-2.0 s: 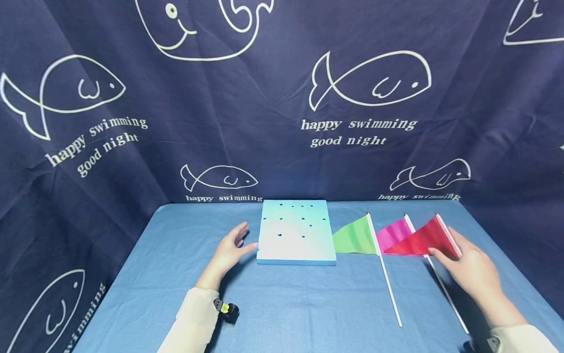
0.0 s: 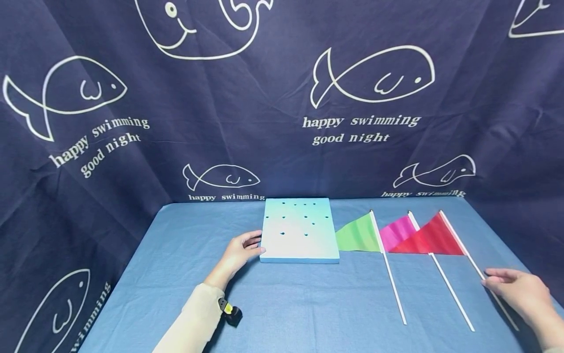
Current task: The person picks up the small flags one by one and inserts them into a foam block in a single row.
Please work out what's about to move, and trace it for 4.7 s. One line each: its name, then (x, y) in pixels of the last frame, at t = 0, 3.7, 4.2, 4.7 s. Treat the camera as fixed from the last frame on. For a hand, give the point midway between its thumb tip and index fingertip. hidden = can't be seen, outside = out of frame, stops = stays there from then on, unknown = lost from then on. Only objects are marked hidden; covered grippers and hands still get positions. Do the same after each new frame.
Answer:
red flag on white stick: (439, 239) (432, 181) (434, 171) (410, 159)
right hand: (494, 281) (458, 229) (451, 219) (433, 206)

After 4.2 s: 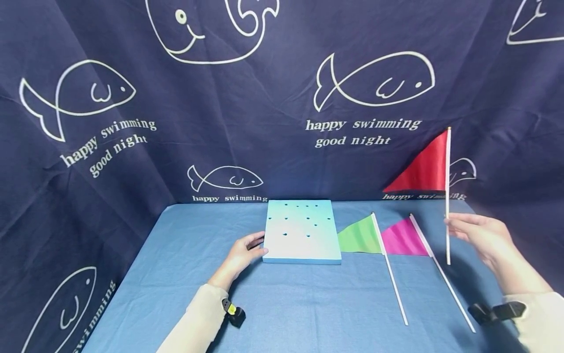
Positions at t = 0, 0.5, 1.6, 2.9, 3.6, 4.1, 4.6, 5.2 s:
red flag on white stick: (434, 172) (413, 159) (379, 142) (346, 138) (322, 141) (308, 147) (293, 146) (286, 151)
right hand: (451, 220) (433, 207) (394, 187) (354, 179) (330, 181) (313, 185) (305, 184) (295, 186)

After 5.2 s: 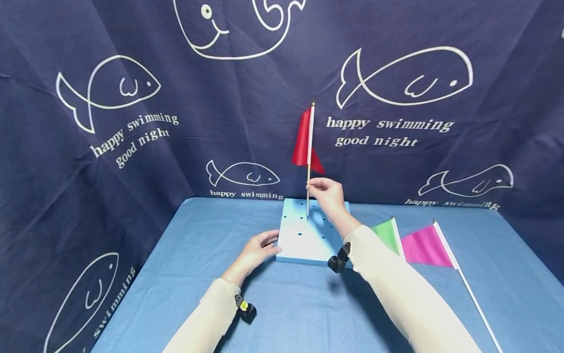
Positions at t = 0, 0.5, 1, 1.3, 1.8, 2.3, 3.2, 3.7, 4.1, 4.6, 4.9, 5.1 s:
red flag on white stick: (305, 149) (304, 154) (302, 155) (301, 158) stops
right hand: (313, 185) (310, 189) (308, 189) (307, 193) (307, 195) (307, 195) (310, 196) (320, 193) (330, 195) (345, 195) (353, 196) (362, 197)

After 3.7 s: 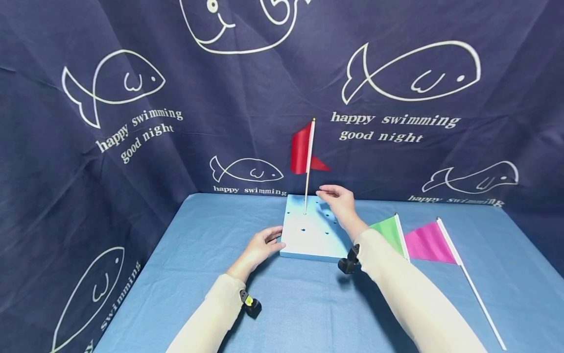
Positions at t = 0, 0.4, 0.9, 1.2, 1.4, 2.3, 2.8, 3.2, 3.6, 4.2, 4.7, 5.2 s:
right hand: (324, 190) (334, 191) (349, 191) (358, 193) (366, 194) (393, 202) (409, 214) (429, 228) (444, 237) (462, 252) (472, 264) (478, 274)

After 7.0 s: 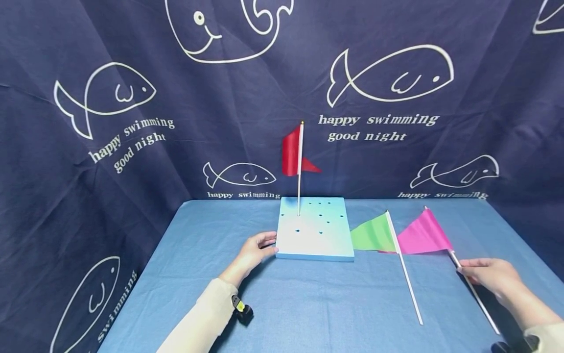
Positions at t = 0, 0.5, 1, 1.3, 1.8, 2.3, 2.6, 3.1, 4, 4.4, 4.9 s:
pink flag on white stick: (429, 236) (433, 229) (437, 222) (433, 217) (428, 208) (427, 201) (424, 196) (418, 189) (404, 173) (391, 166) (381, 163)

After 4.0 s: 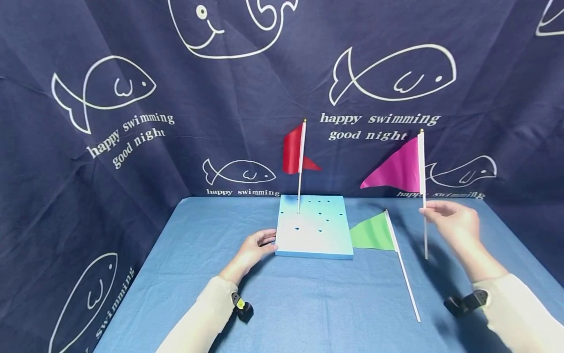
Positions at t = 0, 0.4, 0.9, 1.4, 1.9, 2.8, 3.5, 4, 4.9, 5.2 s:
pink flag on white stick: (405, 173) (393, 166) (384, 162) (373, 158) (363, 154) (343, 150) (331, 151) (329, 152) (326, 157) (325, 157)
right hand: (430, 207) (410, 199) (397, 195) (385, 190) (375, 183) (353, 178) (336, 177) (332, 176) (328, 181) (327, 182)

